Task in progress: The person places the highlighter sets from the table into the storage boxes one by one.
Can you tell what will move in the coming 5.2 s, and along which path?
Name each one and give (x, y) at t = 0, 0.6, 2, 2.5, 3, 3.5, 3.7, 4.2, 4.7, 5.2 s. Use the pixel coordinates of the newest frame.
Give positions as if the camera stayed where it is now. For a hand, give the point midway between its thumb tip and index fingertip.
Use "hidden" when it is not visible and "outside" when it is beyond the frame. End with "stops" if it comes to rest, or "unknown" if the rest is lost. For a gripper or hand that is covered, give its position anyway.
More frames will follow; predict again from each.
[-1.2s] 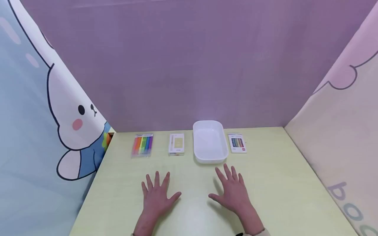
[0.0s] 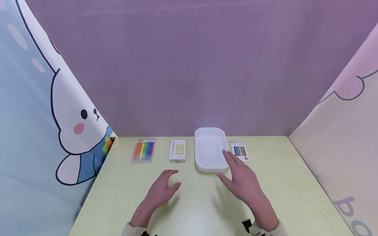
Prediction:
left hand: (178, 177) (184, 161) (192, 139) (195, 143) stops
right hand: (219, 163) (225, 155) (229, 146) (231, 146) (233, 154) (237, 151) stops

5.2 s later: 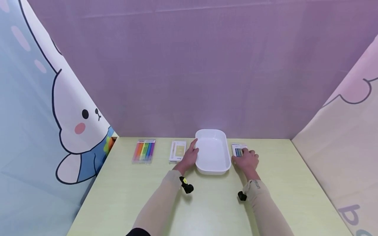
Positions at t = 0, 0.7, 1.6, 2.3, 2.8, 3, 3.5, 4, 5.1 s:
white highlighter box with multicolored stripes: (240, 153) (235, 139) (213, 136) (210, 138) (207, 154) stops
right hand: (238, 153) (233, 140) (209, 136) (207, 139) (210, 144) (212, 145) (223, 147) stops

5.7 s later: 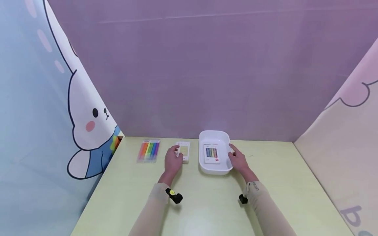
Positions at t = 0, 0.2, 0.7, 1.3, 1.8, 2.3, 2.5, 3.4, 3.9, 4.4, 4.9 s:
white highlighter box with yellow panel: (182, 151) (182, 151) (182, 151) (182, 151) (183, 151) (182, 151) (182, 151) (185, 149) (189, 146) (195, 142) (204, 140)
left hand: (179, 150) (179, 151) (183, 153) (183, 152) (184, 152) (182, 153) (182, 153) (186, 150) (189, 147) (195, 144) (204, 141)

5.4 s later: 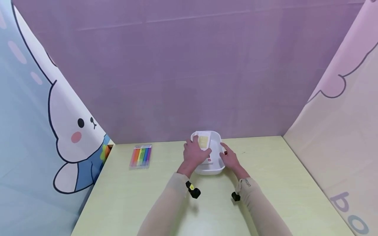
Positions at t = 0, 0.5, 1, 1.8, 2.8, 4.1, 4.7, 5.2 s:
white highlighter box with yellow panel: (202, 142) (207, 141) (210, 151) (208, 153) stops
left hand: (202, 142) (207, 141) (208, 142) (196, 150) (169, 149) (144, 158) (143, 158) (140, 159)

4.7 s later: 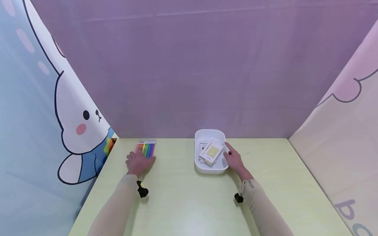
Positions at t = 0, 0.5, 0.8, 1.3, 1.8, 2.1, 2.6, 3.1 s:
clear pack of rainbow highlighters: (144, 151) (144, 152) (146, 152) (155, 148) (167, 145) (176, 144) (188, 143) (198, 142)
left hand: (146, 154) (143, 154) (144, 154) (153, 150) (165, 147) (173, 146) (187, 144) (195, 143)

